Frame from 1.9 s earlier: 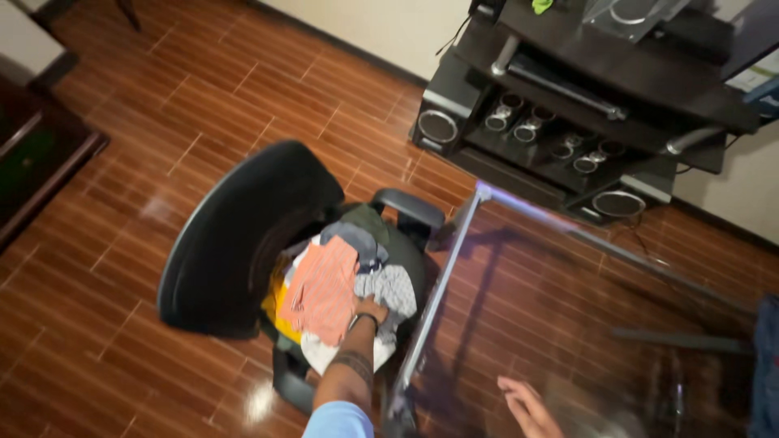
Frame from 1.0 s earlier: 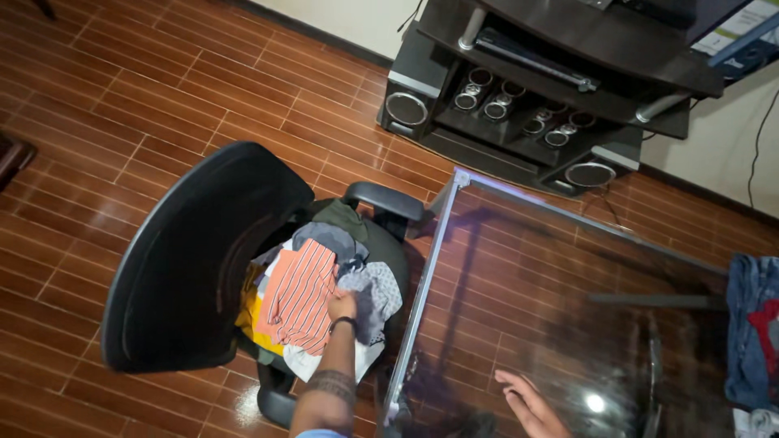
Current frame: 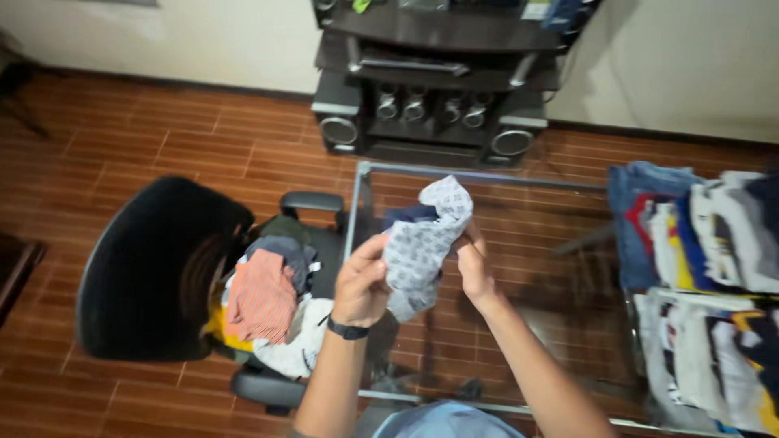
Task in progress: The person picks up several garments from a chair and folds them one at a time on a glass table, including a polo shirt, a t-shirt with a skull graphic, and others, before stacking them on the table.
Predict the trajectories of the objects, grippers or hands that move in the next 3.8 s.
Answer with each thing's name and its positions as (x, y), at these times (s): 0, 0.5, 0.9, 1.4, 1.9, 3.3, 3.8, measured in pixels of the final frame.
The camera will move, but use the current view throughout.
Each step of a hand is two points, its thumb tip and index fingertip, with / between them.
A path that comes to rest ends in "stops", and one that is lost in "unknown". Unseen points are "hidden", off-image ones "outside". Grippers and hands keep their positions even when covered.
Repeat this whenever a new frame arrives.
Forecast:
light grey patterned shirt: (424, 243) (507, 248) (526, 256) (514, 245) (502, 269) (563, 244) (558, 253)
left hand: (369, 260)/(373, 234) (471, 257)/(464, 220) (470, 228)/(465, 194) (506, 235)/(500, 190) (484, 232)/(491, 212) (421, 229)/(422, 222) (392, 262)/(389, 231)
right hand: (458, 235)/(451, 218) (567, 266)/(572, 263) (583, 248)/(591, 217) (562, 248)/(565, 219) (582, 257)/(560, 246) outside/(744, 206) outside

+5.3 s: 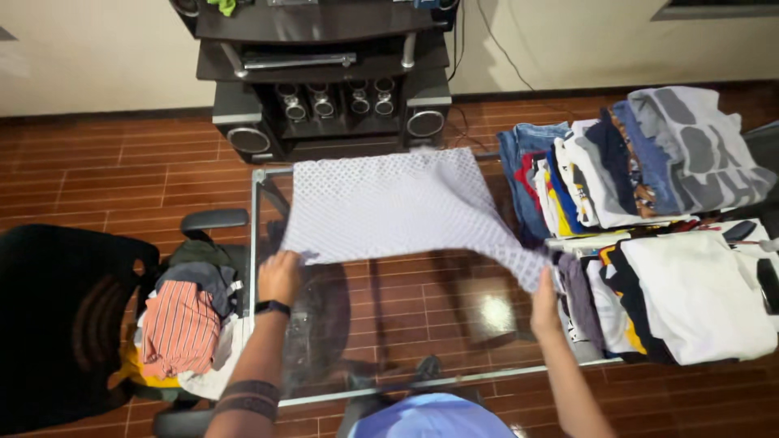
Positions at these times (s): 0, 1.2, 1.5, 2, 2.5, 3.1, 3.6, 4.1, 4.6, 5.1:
light grey patterned shirt: (396, 209) (385, 213) (383, 222) (384, 223) (391, 238) (386, 259) (387, 258) (411, 248) (422, 248) (475, 231)
left hand: (303, 275)/(302, 266) (300, 277)/(279, 266) (295, 283)/(279, 279) (274, 219)/(258, 213) (296, 205)/(289, 205) (281, 264)/(274, 259) (302, 268)/(283, 272) (374, 246)/(367, 241) (365, 258)/(354, 259) (492, 215)/(478, 213)
right hand: (526, 266)/(538, 267) (477, 218)/(485, 206) (491, 262)/(492, 243) (464, 188)/(465, 180) (448, 174)/(446, 160) (477, 239)/(471, 228) (471, 298)/(460, 275) (463, 319)/(452, 302) (491, 306)/(482, 295) (484, 301)/(482, 298)

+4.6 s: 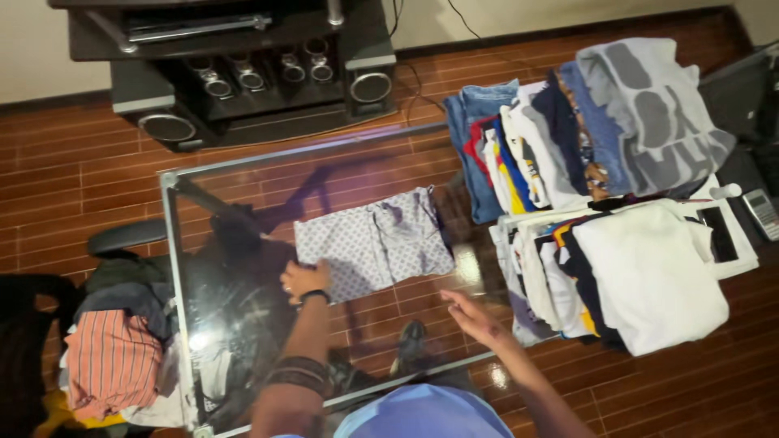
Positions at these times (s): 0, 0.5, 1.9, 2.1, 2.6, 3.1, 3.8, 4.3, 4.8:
light grey patterned shirt: (372, 246) (422, 230) (428, 262) (481, 270) (685, 268) (670, 288) (654, 292) stops
left hand: (310, 267)/(298, 268) (437, 213)/(424, 209) (376, 265)/(372, 248) (417, 265)/(411, 245) (598, 259)/(580, 246) (694, 311)/(658, 250) (568, 294)/(559, 278) (425, 324)/(429, 330) (345, 326)/(347, 327)
right hand: (444, 312)/(435, 298) (444, 292)/(442, 287) (487, 269)/(496, 242) (556, 283)/(558, 246) (758, 288)/(759, 253) (674, 264)/(687, 227) (628, 282)/(641, 236) (443, 358)/(417, 309) (360, 365)/(337, 326)

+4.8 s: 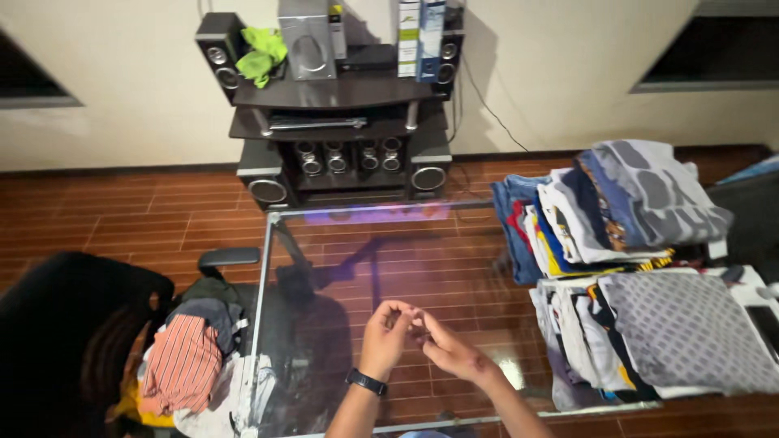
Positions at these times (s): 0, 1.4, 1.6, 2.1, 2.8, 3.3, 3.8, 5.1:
orange striped polo shirt: (181, 365) (181, 365) (169, 360) (190, 361) (194, 353) (177, 285) (351, 266) (363, 259)
left hand: (412, 310)/(414, 312) (215, 316)/(212, 321) (190, 333)/(177, 348) (180, 362)/(168, 375) (165, 351)/(155, 338) (214, 303)/(197, 279) (315, 314)/(317, 315) (319, 212)/(351, 217)
right hand: (421, 342)/(405, 311) (311, 359)/(304, 344) (311, 352)/(308, 338) (311, 360)/(311, 351) (302, 351)/(303, 339) (244, 345)/(264, 316) (346, 255)/(327, 258) (401, 270)/(409, 209)

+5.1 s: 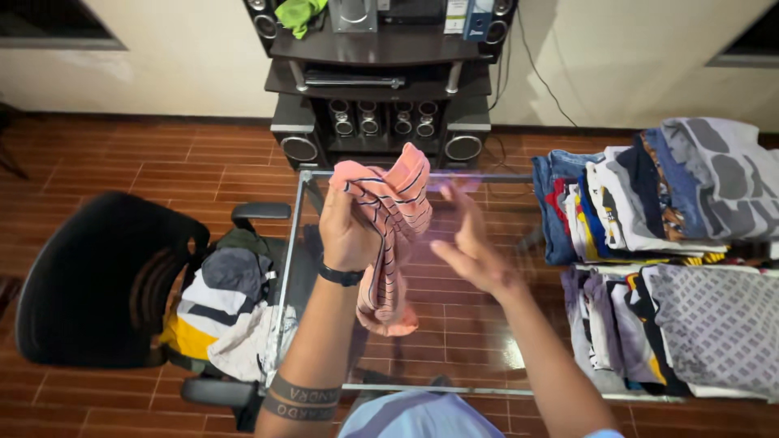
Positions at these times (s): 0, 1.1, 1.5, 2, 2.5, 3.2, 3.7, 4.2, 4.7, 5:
orange striped polo shirt: (387, 231) (354, 259) (384, 231) (435, 207) (483, 204) (454, 100) (421, 216) (407, 250) (409, 239) (409, 238)
left hand: (347, 180)/(378, 188) (367, 206)/(375, 209) (381, 249)/(377, 224) (349, 235)/(343, 226) (325, 219)/(331, 199) (277, 114)/(271, 113) (312, 275)/(315, 264) (298, 325)/(298, 316) (312, 268)/(302, 257) (310, 291)/(302, 269)
right hand: (424, 245)/(439, 183) (399, 244)/(402, 253) (400, 209)/(409, 204) (497, 147)/(506, 139) (598, 160)/(620, 131) (613, 68)/(634, 57) (527, 265)/(537, 245) (506, 327)/(506, 320) (511, 270)/(522, 259) (499, 278)/(513, 267)

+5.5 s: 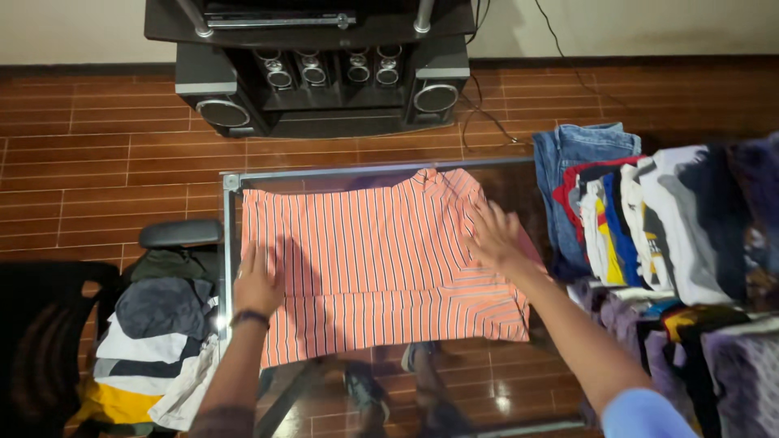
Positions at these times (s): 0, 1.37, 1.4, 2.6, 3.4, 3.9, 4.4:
orange striped polo shirt: (383, 265) (382, 294) (382, 294) (394, 290) (413, 285) (437, 284) (493, 286)
left hand: (280, 265)/(264, 239) (243, 285)/(238, 278) (246, 292)/(241, 286) (276, 319)/(240, 311) (339, 296)/(325, 281) (358, 300)/(345, 314) (486, 297)/(483, 277)
right hand: (464, 232)/(463, 204) (490, 265)/(495, 262) (492, 275)/(497, 270) (481, 358)/(498, 325) (496, 377)/(488, 346) (519, 366)/(509, 345) (499, 345)/(492, 337)

